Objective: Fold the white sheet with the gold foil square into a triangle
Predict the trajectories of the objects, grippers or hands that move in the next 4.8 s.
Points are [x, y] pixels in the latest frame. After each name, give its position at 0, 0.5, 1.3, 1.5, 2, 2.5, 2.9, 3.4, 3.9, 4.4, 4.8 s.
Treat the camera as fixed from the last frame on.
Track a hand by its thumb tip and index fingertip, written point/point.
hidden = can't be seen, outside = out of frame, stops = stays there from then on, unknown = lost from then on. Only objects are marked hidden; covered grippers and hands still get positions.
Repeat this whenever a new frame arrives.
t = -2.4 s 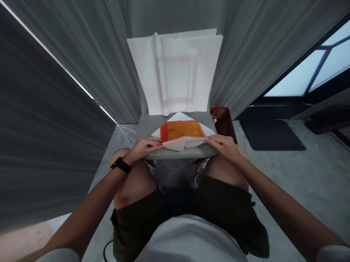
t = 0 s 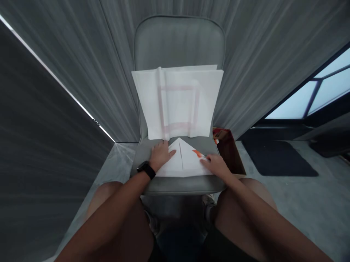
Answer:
left hand: [174, 151]/[168, 146] [177, 145]/[172, 149] [178, 139]/[177, 144] [178, 139]/[178, 143] [177, 137]/[177, 138] [177, 136]/[177, 140] [179, 134]/[178, 138] stops
right hand: [201, 160]/[205, 164] [186, 141]/[187, 141] [182, 135]/[182, 140] [181, 135]/[181, 140] [180, 135]/[179, 139] [180, 133]/[178, 138] [179, 134]/[178, 138] [179, 133]/[179, 136] stops

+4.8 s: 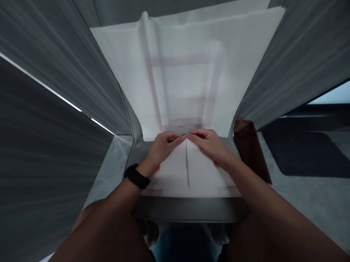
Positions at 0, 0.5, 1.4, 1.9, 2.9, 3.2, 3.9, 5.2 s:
white sheet with gold foil square: [187, 172] [188, 171] [184, 173] [182, 172] [185, 178] [183, 174] [183, 172] [179, 171]
left hand: [186, 137]/[184, 142] [188, 140]/[185, 147] [183, 135]/[184, 139] [181, 134]/[180, 137] [183, 137]/[179, 136] [182, 135]/[176, 133] [181, 134]/[177, 133] [182, 135]/[177, 136]
right hand: [187, 135]/[184, 138] [186, 134]/[185, 138] [181, 142]/[185, 151] [188, 151]/[195, 162] [233, 188]/[228, 193] [227, 182]/[220, 185] [214, 165]/[207, 167] [205, 165]/[198, 168]

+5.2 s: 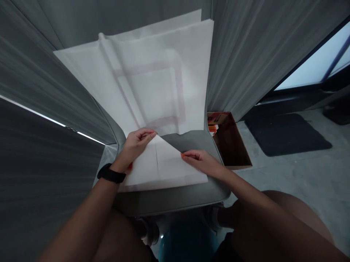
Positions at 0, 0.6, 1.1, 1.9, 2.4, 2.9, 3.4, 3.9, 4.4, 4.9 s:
white sheet with gold foil square: [159, 166] [159, 166] [158, 166] [165, 175] [163, 177] [168, 177] [164, 174] [162, 177] stops
left hand: [156, 134]/[155, 135] [155, 133]/[155, 137] [156, 134]/[155, 137] [163, 142]/[162, 147] [161, 143]/[161, 144] [169, 156]/[171, 146] [175, 195]/[175, 176] [144, 204]/[146, 186] [136, 200]/[138, 182] [125, 201]/[121, 186]
right hand: [181, 157]/[179, 161] [183, 154]/[185, 163] [182, 155]/[184, 163] [172, 162]/[168, 154] [171, 168]/[170, 154] [171, 167]/[169, 154] [173, 167]/[171, 153] [172, 166]/[171, 154] [175, 167]/[171, 159] [156, 188]/[155, 174]

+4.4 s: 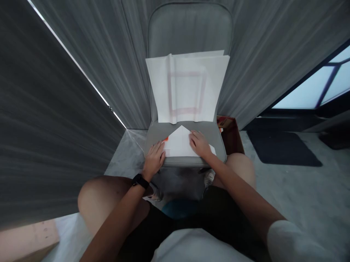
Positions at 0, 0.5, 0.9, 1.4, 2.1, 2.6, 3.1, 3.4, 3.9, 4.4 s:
left hand: [164, 152]/[165, 143] [157, 151]/[155, 142] [155, 155]/[152, 154] [154, 153]/[154, 155] [153, 152]/[153, 155] [153, 152]/[153, 155] [152, 153]/[151, 154] [151, 152]/[148, 152] [165, 153]/[167, 145] [167, 153]/[168, 146]
right hand: [190, 140]/[187, 136] [177, 148]/[176, 142] [178, 150]/[176, 144] [179, 151]/[177, 145] [176, 150]/[174, 144] [170, 153]/[168, 148] [170, 153]/[168, 148] [170, 153]/[167, 147] [170, 153]/[167, 147] [191, 147]/[191, 140]

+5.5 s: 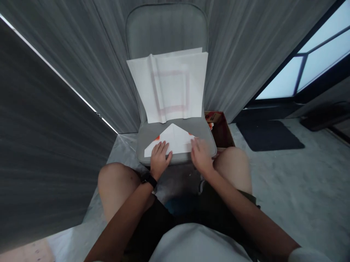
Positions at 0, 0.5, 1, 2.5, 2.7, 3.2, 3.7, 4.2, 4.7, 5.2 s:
white sheet with gold foil square: [174, 140] [173, 142] [174, 142] [173, 144] [175, 144] [172, 149] [172, 145] [172, 140] stops
left hand: [170, 152]/[169, 144] [170, 152]/[169, 145] [180, 162]/[183, 152] [160, 154]/[159, 158] [154, 145]/[152, 145] [169, 134]/[165, 134] [169, 129]/[169, 130] [169, 123]/[169, 127] stops
right hand: [191, 150]/[188, 141] [196, 159]/[198, 148] [195, 158]/[198, 148] [195, 149]/[196, 152] [190, 142]/[190, 144] [181, 136]/[179, 137] [175, 126]/[175, 128] [174, 123]/[174, 126] [173, 122]/[173, 125] [173, 120]/[171, 123]

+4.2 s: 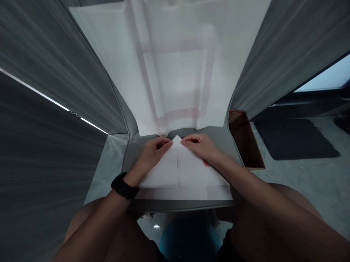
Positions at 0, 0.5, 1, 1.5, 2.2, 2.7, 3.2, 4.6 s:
left hand: [173, 142]/[172, 146] [172, 139]/[172, 144] [175, 139]/[174, 144] [173, 140]/[172, 144] [173, 141]/[173, 144] [204, 168]/[206, 156] [218, 211]/[225, 188] [158, 222]/[157, 201]
right hand: [182, 141]/[181, 144] [181, 139]/[180, 143] [179, 135]/[177, 139] [186, 147]/[184, 146] [221, 168]/[221, 159] [220, 168]/[226, 158] [221, 168]/[225, 158] [223, 170]/[227, 159]

